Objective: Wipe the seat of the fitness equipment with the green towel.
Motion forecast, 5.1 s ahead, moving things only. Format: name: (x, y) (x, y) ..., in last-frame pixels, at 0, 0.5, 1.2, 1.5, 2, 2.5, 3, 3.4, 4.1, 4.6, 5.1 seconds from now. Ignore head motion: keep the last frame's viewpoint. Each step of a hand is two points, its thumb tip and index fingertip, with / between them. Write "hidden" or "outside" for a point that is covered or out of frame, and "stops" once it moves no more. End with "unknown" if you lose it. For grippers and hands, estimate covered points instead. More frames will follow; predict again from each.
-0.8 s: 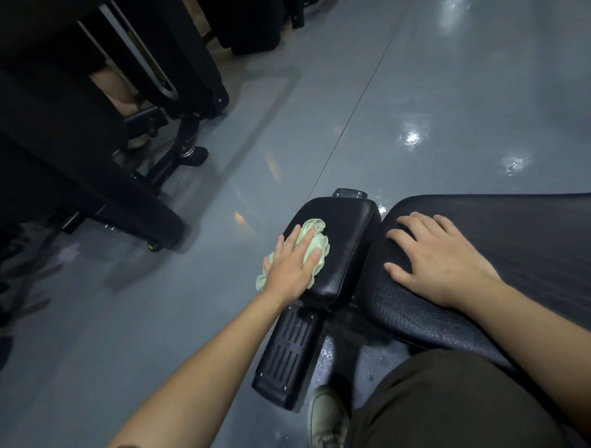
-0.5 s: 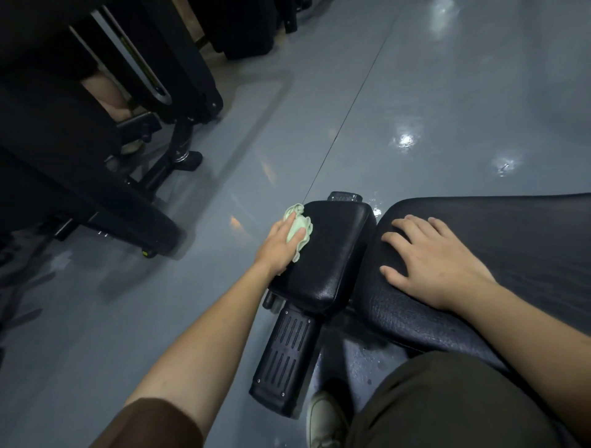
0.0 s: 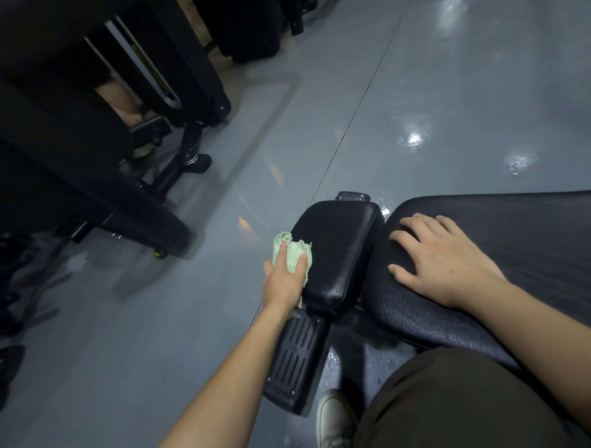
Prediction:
light green towel: (292, 257) (301, 233) (342, 211) (362, 215) (346, 228) (355, 224) (332, 253) (323, 279) (325, 275) (309, 269) (331, 252)
left hand: (302, 255)/(285, 242) (314, 224)/(303, 218) (359, 206)/(363, 201) (378, 221)/(388, 210) (363, 263)/(367, 255) (376, 241)/(385, 224) (359, 279)/(364, 265) (338, 311)/(352, 284) (346, 308)/(360, 274) (324, 292)/(335, 254) (337, 259)/(339, 217)

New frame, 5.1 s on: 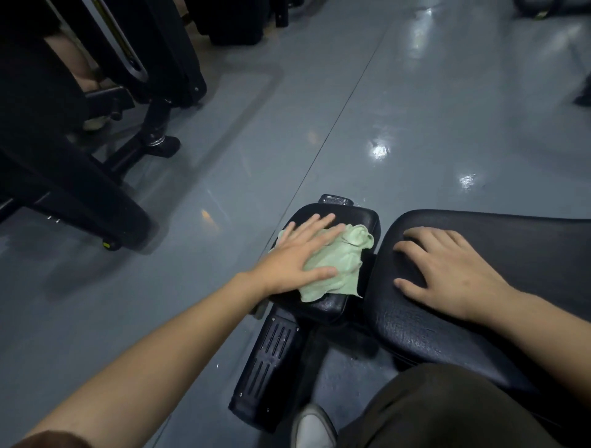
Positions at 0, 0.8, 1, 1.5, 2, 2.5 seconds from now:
light green towel: (331, 260) (320, 267) (342, 266) outside hidden hidden
left hand: (337, 268)/(341, 224) (307, 274)/(312, 246) (328, 268)/(335, 245) outside unknown
right hand: (396, 279)/(398, 251) (329, 273)/(330, 241) (355, 272)/(356, 243) outside unknown

